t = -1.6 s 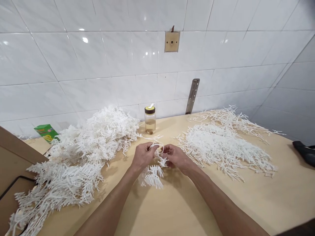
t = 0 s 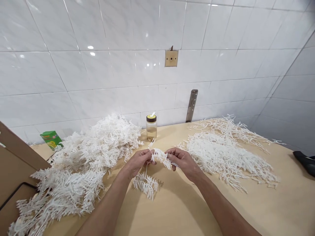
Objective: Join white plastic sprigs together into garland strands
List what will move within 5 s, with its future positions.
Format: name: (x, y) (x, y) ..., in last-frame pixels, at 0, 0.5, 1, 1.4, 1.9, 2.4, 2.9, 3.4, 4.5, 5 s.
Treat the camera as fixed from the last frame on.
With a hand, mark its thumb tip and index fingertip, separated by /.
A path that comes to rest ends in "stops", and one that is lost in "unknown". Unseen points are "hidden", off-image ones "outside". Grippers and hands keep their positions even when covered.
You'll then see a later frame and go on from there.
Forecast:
white plastic stem with fronds: (146, 183) (144, 184) (142, 184) (138, 189) (144, 195) (147, 194) (143, 194) (143, 197) (146, 193) (142, 194)
left hand: (154, 149)/(156, 157) (154, 160)/(156, 157) (157, 154)/(156, 162) (160, 163)/(159, 166) (165, 164)/(164, 164) (163, 161)/(162, 162) (163, 164)/(161, 166) (165, 161)/(159, 166) (154, 153)/(153, 153) (161, 161)/(158, 156)
right hand: (168, 155)/(166, 156) (169, 155)/(169, 155) (167, 159)/(168, 158) (169, 158)/(172, 159) (170, 157)/(173, 158) (173, 163)/(171, 161) (168, 159)/(166, 158) (169, 156)/(167, 158) (169, 156)/(168, 159) (170, 154)/(170, 156)

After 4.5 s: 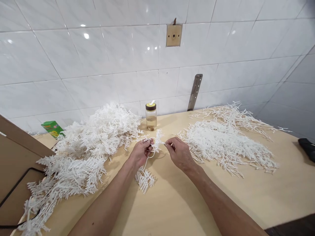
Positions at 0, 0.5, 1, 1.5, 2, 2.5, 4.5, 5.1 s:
white plastic sprig cluster: (157, 142) (159, 146) (159, 144) (163, 147) (159, 147) (159, 150) (168, 149) (168, 150)
white plastic stem with fronds: (145, 177) (141, 178) (142, 177) (143, 177) (145, 177) (140, 178) (149, 172) (150, 173)
left hand: (153, 141)/(152, 141) (159, 148)/(157, 144) (159, 144)/(154, 149) (158, 146)/(157, 146) (159, 142)/(157, 144) (158, 142)/(156, 147) (168, 141)/(167, 145) (168, 142)/(167, 146)
right hand: (167, 144)/(167, 146) (169, 142)/(168, 144) (164, 140)/(165, 144) (167, 142)/(167, 144) (164, 143)/(164, 146) (162, 146)/(162, 151) (177, 140)/(176, 145) (171, 145)/(171, 148)

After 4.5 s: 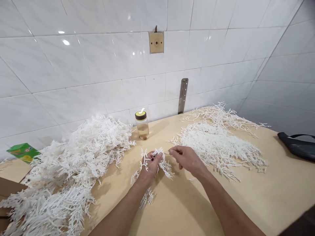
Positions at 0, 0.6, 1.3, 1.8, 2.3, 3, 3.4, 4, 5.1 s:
right hand: (171, 150)/(171, 155) (165, 156)/(166, 160) (174, 151)/(173, 152) (168, 150)/(167, 153) (162, 157)/(162, 161) (180, 144)/(181, 147) (166, 154)/(166, 158) (169, 152)/(167, 154) (166, 155)/(166, 159)

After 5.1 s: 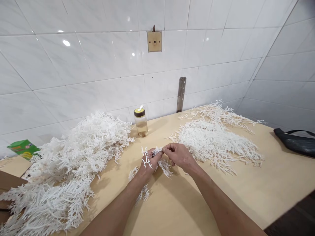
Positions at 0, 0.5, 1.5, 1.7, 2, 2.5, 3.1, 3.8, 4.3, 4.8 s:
white plastic sprig cluster: (161, 160) (162, 163) (162, 162) (162, 164) (163, 166) (164, 167) (165, 165) (162, 159) (168, 150) (160, 149)
white plastic stem with fronds: (143, 191) (144, 192) (141, 193) (142, 193) (141, 195) (141, 194) (143, 192) (141, 193) (146, 183) (140, 183)
left hand: (165, 152)/(164, 156) (165, 152)/(162, 158) (165, 154)/(165, 156) (165, 155)/(164, 158) (166, 157)/(166, 159) (169, 160)/(166, 152) (167, 158)/(160, 149) (158, 149)/(156, 152) (147, 139)/(153, 148) (148, 141)/(148, 139)
right hand: (164, 150)/(164, 155) (166, 153)/(166, 154) (166, 150)/(168, 155) (166, 149)/(166, 154) (182, 142)/(180, 142) (165, 152)/(164, 153) (164, 152)/(167, 155) (166, 148)/(168, 147) (171, 140)/(173, 141) (166, 142)/(169, 143)

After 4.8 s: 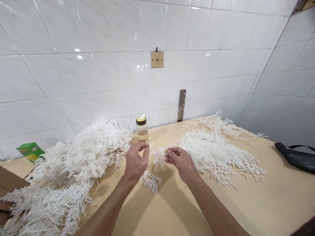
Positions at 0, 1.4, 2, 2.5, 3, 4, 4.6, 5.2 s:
white plastic sprig cluster: (159, 158) (156, 160) (157, 159) (157, 160) (155, 160) (154, 170) stops
left hand: (148, 149)/(148, 147) (158, 161)/(160, 156) (153, 157)/(157, 157) (155, 157)/(156, 162) (154, 157)/(150, 164) (158, 159)/(156, 165) (158, 162)/(155, 168) (159, 159)/(156, 163)
right hand: (166, 151)/(169, 152) (160, 156)/(160, 154) (161, 156)/(160, 153) (160, 156)/(158, 156) (158, 157)/(157, 160) (163, 157)/(161, 158) (164, 159)/(163, 162) (160, 160)/(158, 160)

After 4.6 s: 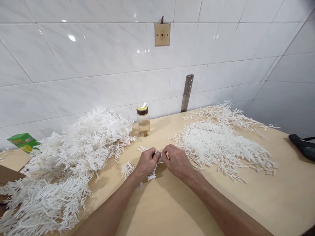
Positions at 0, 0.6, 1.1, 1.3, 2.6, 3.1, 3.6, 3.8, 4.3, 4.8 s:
left hand: (161, 154)/(157, 160) (162, 151)/(159, 155) (162, 151)/(159, 155) (162, 151)/(159, 155) (161, 149)/(157, 155) (161, 150)/(158, 153) (161, 148)/(157, 155) (159, 147)/(156, 153) (160, 149)/(157, 154) (162, 152)/(160, 157)
right hand: (167, 151)/(165, 154) (163, 152)/(161, 153) (163, 152)/(162, 156) (164, 153)/(163, 156) (164, 153)/(163, 157) (167, 150)/(165, 152) (163, 153)/(161, 154) (161, 154)/(160, 155) (160, 154)/(160, 158) (164, 156)/(164, 159)

